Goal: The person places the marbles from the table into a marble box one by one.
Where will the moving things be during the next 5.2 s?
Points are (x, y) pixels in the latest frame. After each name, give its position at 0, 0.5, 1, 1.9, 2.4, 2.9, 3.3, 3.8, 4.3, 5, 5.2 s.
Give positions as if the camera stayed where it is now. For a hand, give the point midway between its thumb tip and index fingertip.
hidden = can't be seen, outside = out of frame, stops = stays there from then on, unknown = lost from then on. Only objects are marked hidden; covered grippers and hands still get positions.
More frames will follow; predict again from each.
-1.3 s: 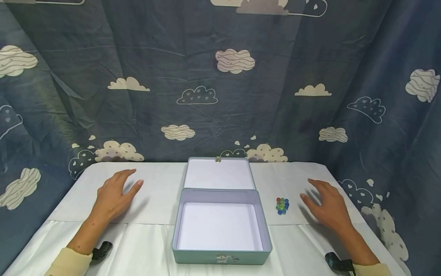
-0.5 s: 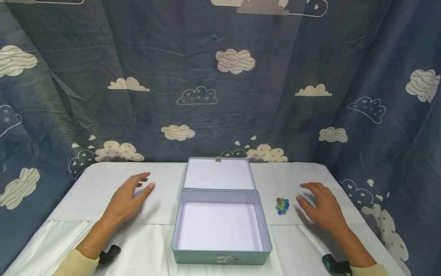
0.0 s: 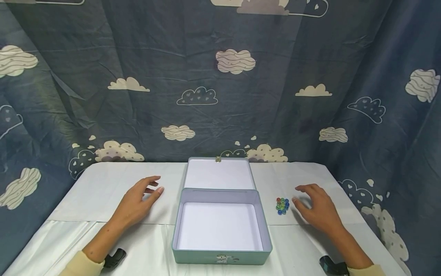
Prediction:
light blue glass marble: (284, 212) (284, 212) hidden hidden (284, 212) (284, 212) (283, 210) (279, 210) (274, 210) (265, 215) (263, 215)
left hand: (169, 182) (180, 187) (187, 194) (190, 198) stops
right hand: (299, 194) (293, 202) (289, 209) (288, 212) (289, 214) (288, 213) (287, 211) (285, 210) (280, 210) (272, 213) (270, 214)

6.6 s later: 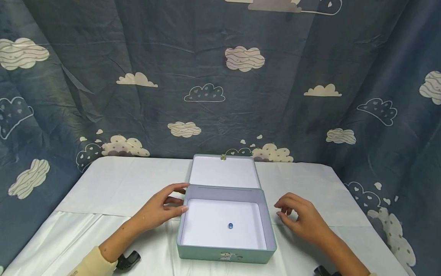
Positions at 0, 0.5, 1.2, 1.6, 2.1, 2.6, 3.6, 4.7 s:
dark blue glass marble: hidden hidden hidden (285, 218) (284, 218) (283, 216) (271, 214) (228, 223)
right hand: (283, 210) (287, 209) (287, 213) (289, 212) (288, 219) (288, 216) (277, 216) (274, 217)

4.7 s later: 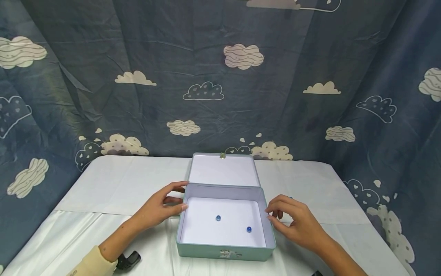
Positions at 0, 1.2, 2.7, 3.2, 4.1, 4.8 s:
light blue glass marble: hidden (290, 205) (291, 207) (286, 206) (271, 211) (269, 213)
right hand: (273, 215) (294, 204) (295, 209) (291, 206) (277, 211) (274, 213)

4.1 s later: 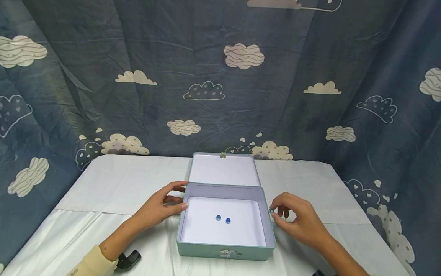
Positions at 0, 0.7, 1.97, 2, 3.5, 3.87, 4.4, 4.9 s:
light blue glass marble: (271, 211) (269, 212) (229, 222) stops
right hand: (277, 211) (275, 213) (282, 207) (283, 207) (291, 207) (292, 211) (292, 209) (288, 207)

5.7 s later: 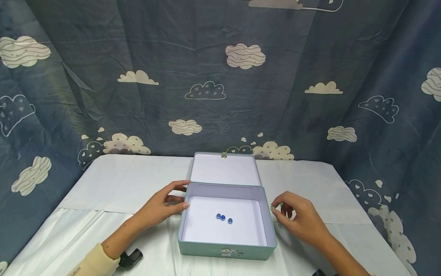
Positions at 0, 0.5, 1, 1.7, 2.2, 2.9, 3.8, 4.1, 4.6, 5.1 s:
yellow-green glass marble: (273, 209) (272, 208) (270, 209) (217, 212) stops
green glass marble: (282, 205) (282, 205) (282, 205) (282, 205) (282, 205) (282, 210) (278, 208) (276, 207) (271, 210) (228, 215)
right hand: (279, 208) (277, 209) (275, 209) (281, 204) (289, 202) (287, 211) (285, 208) (282, 207) (276, 209) (275, 209)

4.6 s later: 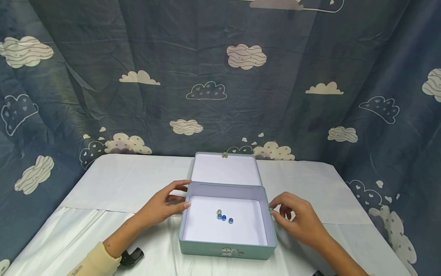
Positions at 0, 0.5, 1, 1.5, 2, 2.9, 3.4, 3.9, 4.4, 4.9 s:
green glass marble: (271, 209) (229, 213) stops
dark blue glass marble: hidden hidden hidden hidden (293, 202) (294, 206) (291, 205) (284, 204) (278, 205) (272, 208)
right hand: (277, 209) (276, 209) (282, 205) (294, 200) (299, 202) (299, 207) (297, 205) (290, 204) (284, 206) (278, 209)

